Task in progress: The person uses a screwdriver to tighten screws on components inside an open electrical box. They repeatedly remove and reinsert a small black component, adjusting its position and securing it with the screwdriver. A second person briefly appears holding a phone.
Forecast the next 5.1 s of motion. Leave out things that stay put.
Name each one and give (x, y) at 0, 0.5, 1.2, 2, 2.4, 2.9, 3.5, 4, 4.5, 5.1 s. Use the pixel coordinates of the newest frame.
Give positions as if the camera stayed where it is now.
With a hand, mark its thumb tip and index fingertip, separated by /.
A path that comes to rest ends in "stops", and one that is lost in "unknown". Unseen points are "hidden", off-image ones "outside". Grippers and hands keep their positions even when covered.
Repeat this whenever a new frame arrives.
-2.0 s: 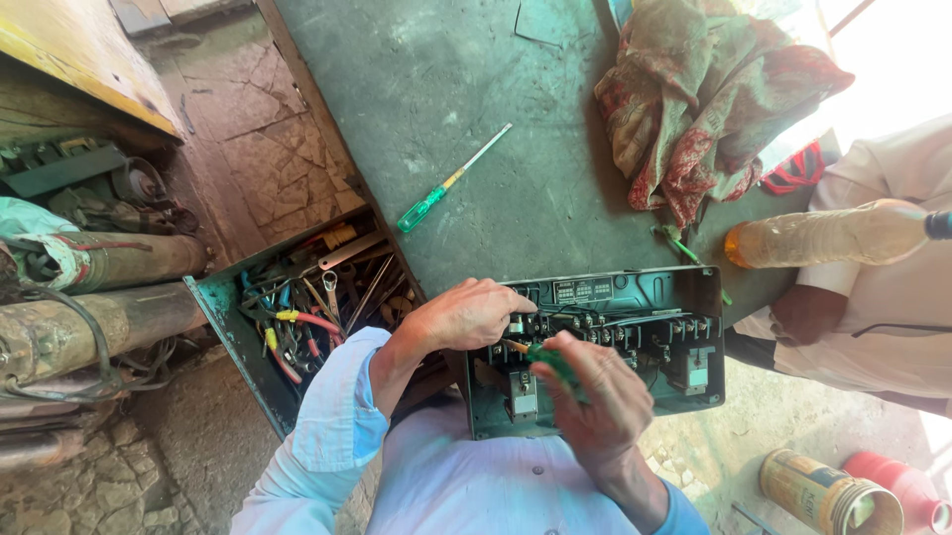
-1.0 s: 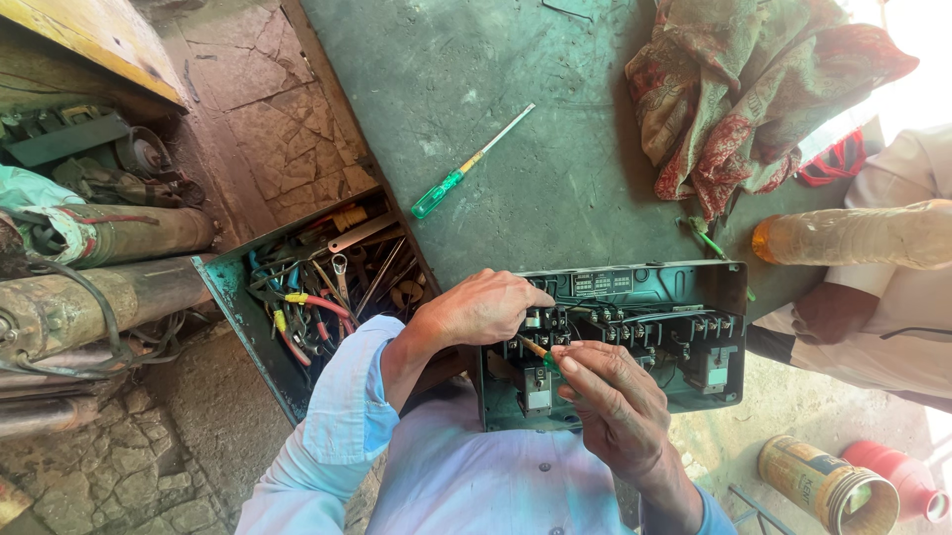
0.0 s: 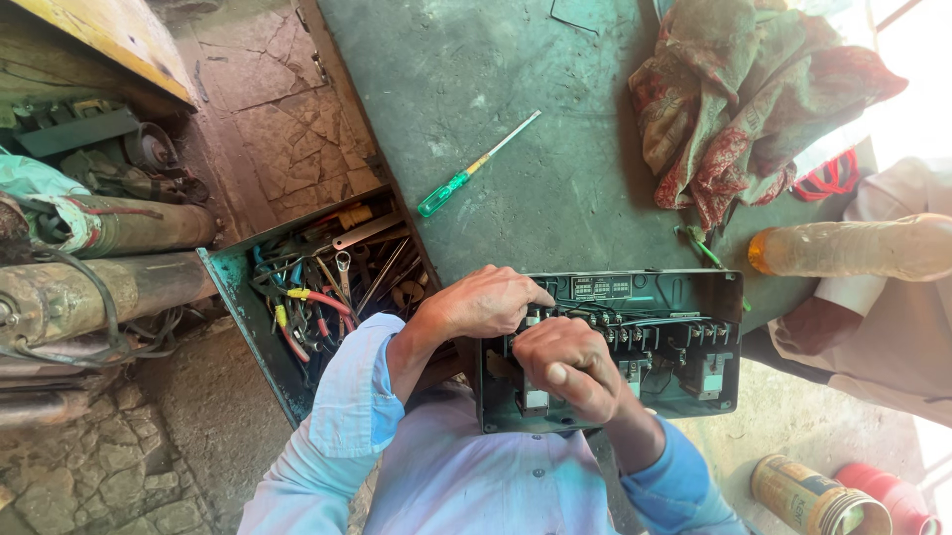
right hand: (551, 374)/(568, 385) (578, 349)/(580, 377) (550, 361)/(548, 386) (559, 372)/(565, 388) (569, 363)/(570, 385) (607, 369)/(591, 393) (579, 377)/(574, 394) (556, 372)/(557, 392) (563, 367)/(552, 389) (566, 369)/(543, 393)

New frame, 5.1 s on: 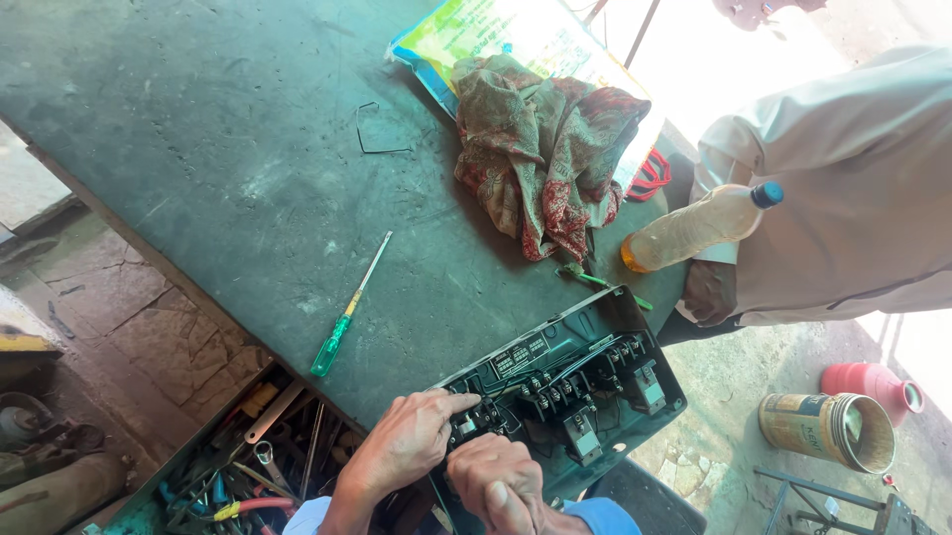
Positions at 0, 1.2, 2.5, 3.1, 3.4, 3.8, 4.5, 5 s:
green-handled screwdriver: hidden (533, 458) (516, 421) (505, 424) (513, 433) (509, 439) (517, 426) (507, 427)
right hand: (494, 487)/(493, 510) (591, 471)/(598, 490) (568, 423)/(563, 450) (552, 443)/(551, 454) (553, 471)/(525, 438) (512, 458)/(510, 423) (536, 439)/(517, 412) (535, 457)/(516, 434)

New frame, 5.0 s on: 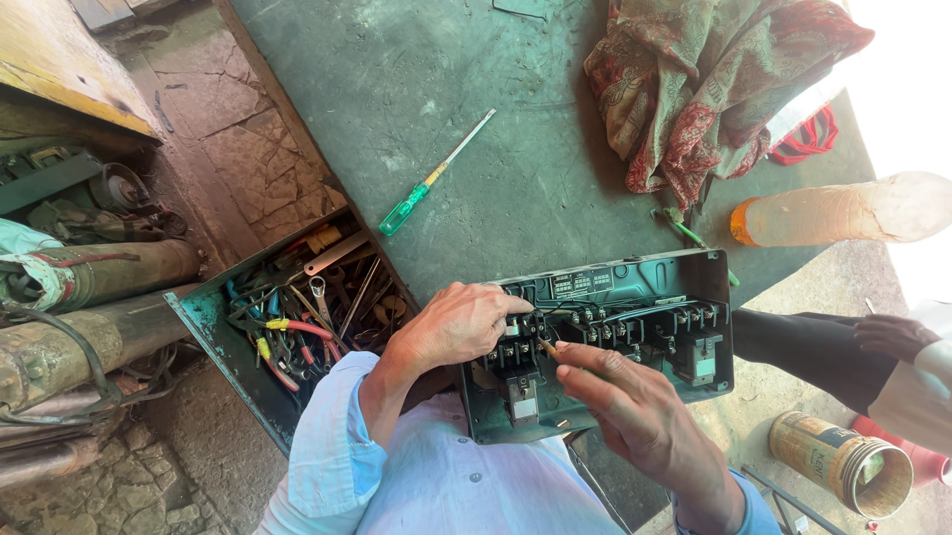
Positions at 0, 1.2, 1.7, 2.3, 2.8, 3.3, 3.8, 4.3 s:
green-handled screwdriver: (561, 357) (569, 362) (572, 359) (570, 361) (562, 363) (584, 400) (572, 361) (575, 359)
right hand: (578, 395)/(570, 366) (566, 380)/(577, 338) (584, 382)/(586, 343) (572, 382)/(578, 353) (588, 405)/(564, 375) (579, 431)/(591, 415) (601, 373)/(594, 398) (605, 377)/(597, 395)

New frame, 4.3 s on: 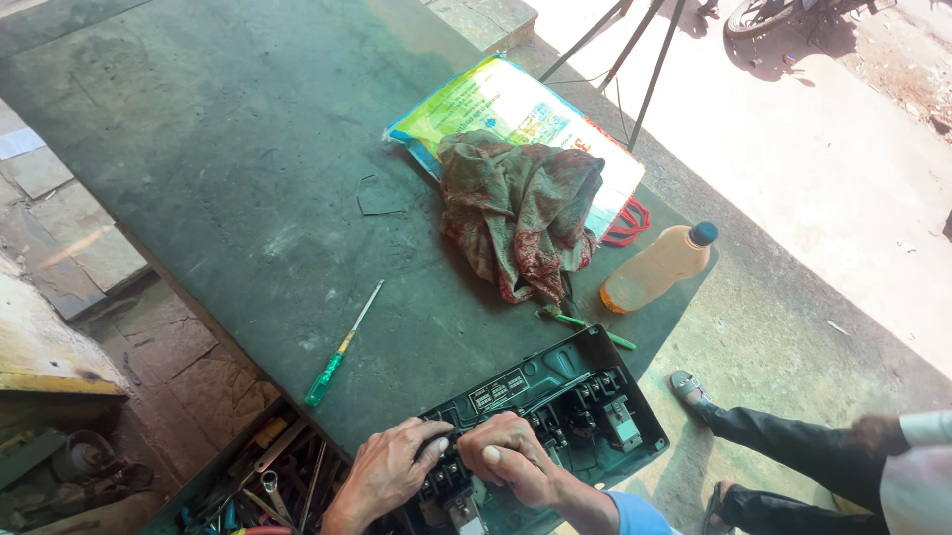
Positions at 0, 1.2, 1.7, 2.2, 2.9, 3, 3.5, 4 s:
left hand: (443, 441)/(449, 423) (431, 437)/(434, 423) (432, 436)/(435, 418) (433, 439)/(434, 417) (431, 444)/(431, 419) (430, 445)/(430, 420) (435, 456)/(432, 416) (437, 481)/(435, 416)
right hand: (489, 453)/(506, 474) (498, 474)/(492, 450) (490, 465)/(493, 451) (486, 465)/(490, 450) (483, 467)/(490, 459) (483, 467)/(490, 458) (521, 462)/(495, 431) (505, 471)/(479, 435)

